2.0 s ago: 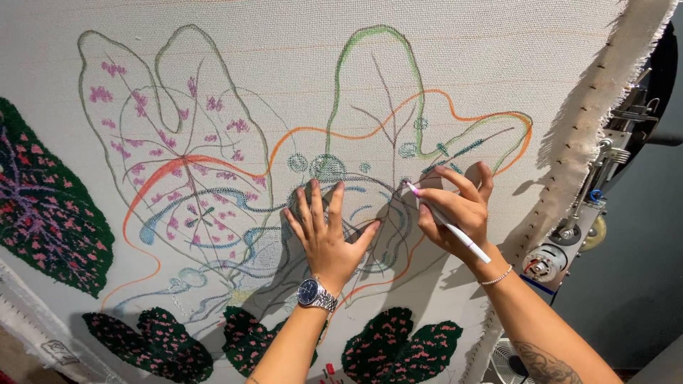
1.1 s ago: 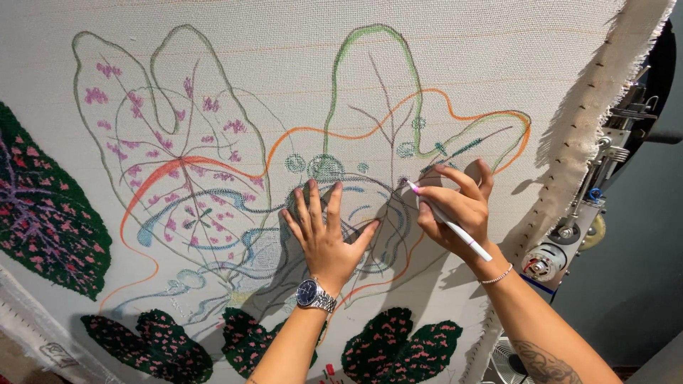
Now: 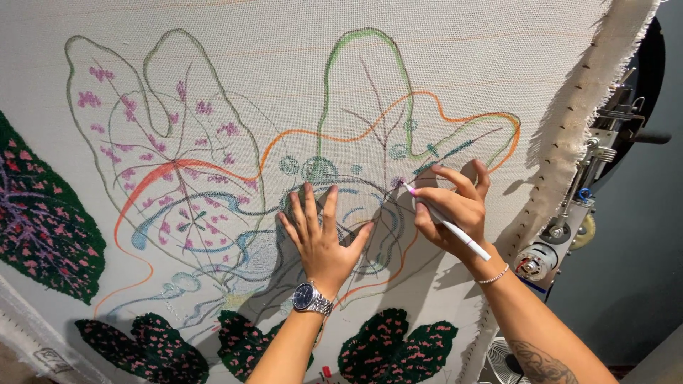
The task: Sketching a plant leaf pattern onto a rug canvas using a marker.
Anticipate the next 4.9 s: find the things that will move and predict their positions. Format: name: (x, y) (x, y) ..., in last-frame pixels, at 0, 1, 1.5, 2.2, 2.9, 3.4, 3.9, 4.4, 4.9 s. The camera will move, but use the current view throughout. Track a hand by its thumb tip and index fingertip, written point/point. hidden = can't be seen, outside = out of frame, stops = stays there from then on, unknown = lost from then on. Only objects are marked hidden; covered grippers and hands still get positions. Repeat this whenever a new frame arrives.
white marker with pink band: (446, 221) (434, 194) (433, 196) (429, 191) (434, 191) (431, 196) (433, 204) (435, 200) (439, 199)
right hand: (419, 203)/(418, 194) (408, 173)/(406, 164) (408, 175)/(403, 166) (405, 170)/(402, 163) (411, 170)/(409, 163) (407, 181)/(403, 169) (409, 185)/(404, 175) (413, 181)/(410, 171) (417, 182)/(414, 173)

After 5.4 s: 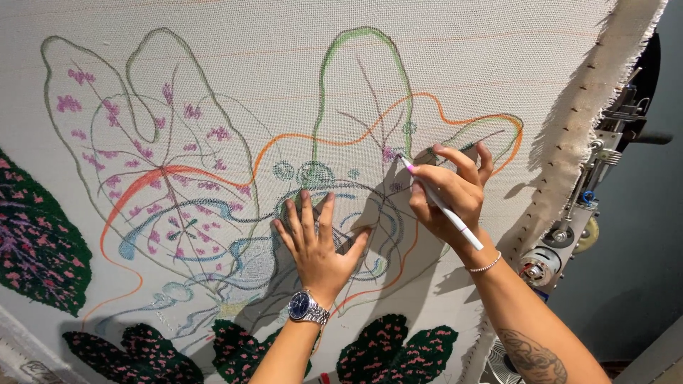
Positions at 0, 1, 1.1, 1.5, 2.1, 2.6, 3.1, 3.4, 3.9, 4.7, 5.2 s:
white marker with pink band: (440, 202) (435, 206) (433, 204) (435, 204) (450, 211) (491, 214) (484, 216) (484, 214) stops
left hand: (367, 234)/(330, 196) (367, 235)/(331, 197) (367, 235)/(330, 197) (367, 236)/(332, 198) (364, 236)/(333, 201) (387, 238)/(359, 201) stops
right hand: (416, 184)/(417, 173) (409, 186)/(404, 175) (408, 182)/(405, 171) (408, 187)/(403, 174) (426, 191)/(424, 181) (470, 189)/(469, 176) (460, 192)/(460, 181) (460, 191)/(458, 180) (458, 188)/(455, 176) (462, 187)/(457, 176) (465, 188)/(461, 177)

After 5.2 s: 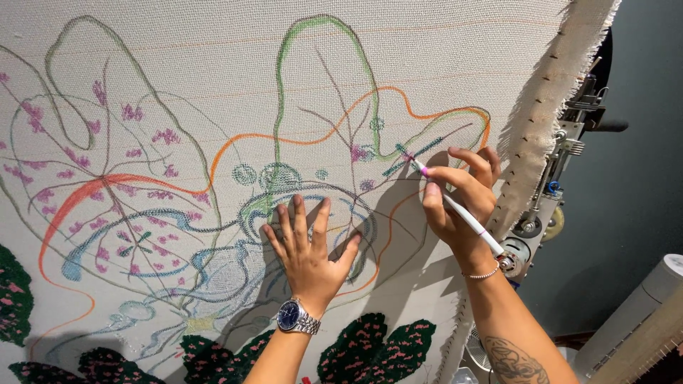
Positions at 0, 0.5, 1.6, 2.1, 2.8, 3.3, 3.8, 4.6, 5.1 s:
white marker with pink band: (457, 206) (460, 203) (474, 207) (473, 203) (470, 203) (475, 205) stops
right hand: (433, 185)/(429, 174) (436, 181)/(433, 168) (452, 182)/(454, 167) (453, 180)/(453, 167) (450, 181)/(451, 166) (454, 182)/(455, 168) (456, 181)/(458, 166) (454, 175)/(457, 161) (459, 181)/(457, 167)

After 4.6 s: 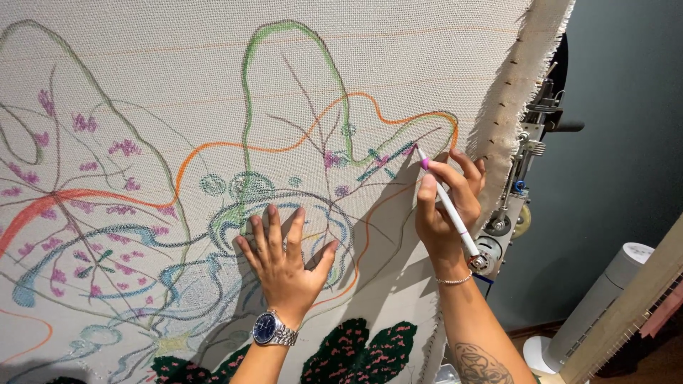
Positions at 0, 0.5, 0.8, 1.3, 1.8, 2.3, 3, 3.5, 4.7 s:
white marker with pink band: (447, 201) (448, 206) (449, 206) (451, 207) (447, 208) (449, 210) (407, 237) stops
right hand: (425, 177)/(427, 164) (430, 183)/(428, 170) (429, 184)/(429, 171) (431, 183)/(430, 172) (428, 186)/(425, 172) (431, 188)/(429, 177) (387, 218)/(383, 207) stops

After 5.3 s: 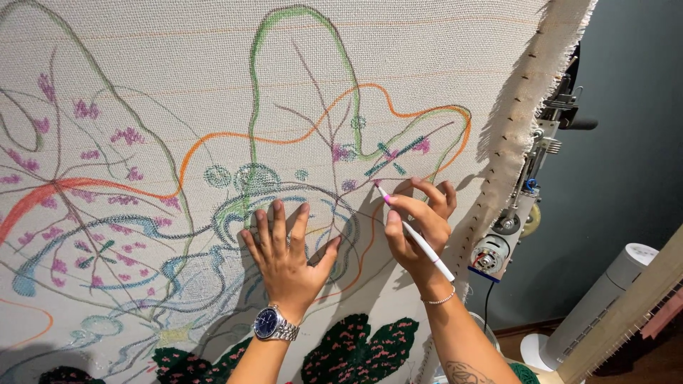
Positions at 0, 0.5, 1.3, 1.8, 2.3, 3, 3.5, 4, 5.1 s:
right hand: (394, 212)/(391, 203) (398, 210)/(397, 202) (398, 211)/(395, 201) (395, 212)/(392, 203) (392, 214)/(390, 203) (402, 210)/(399, 201) stops

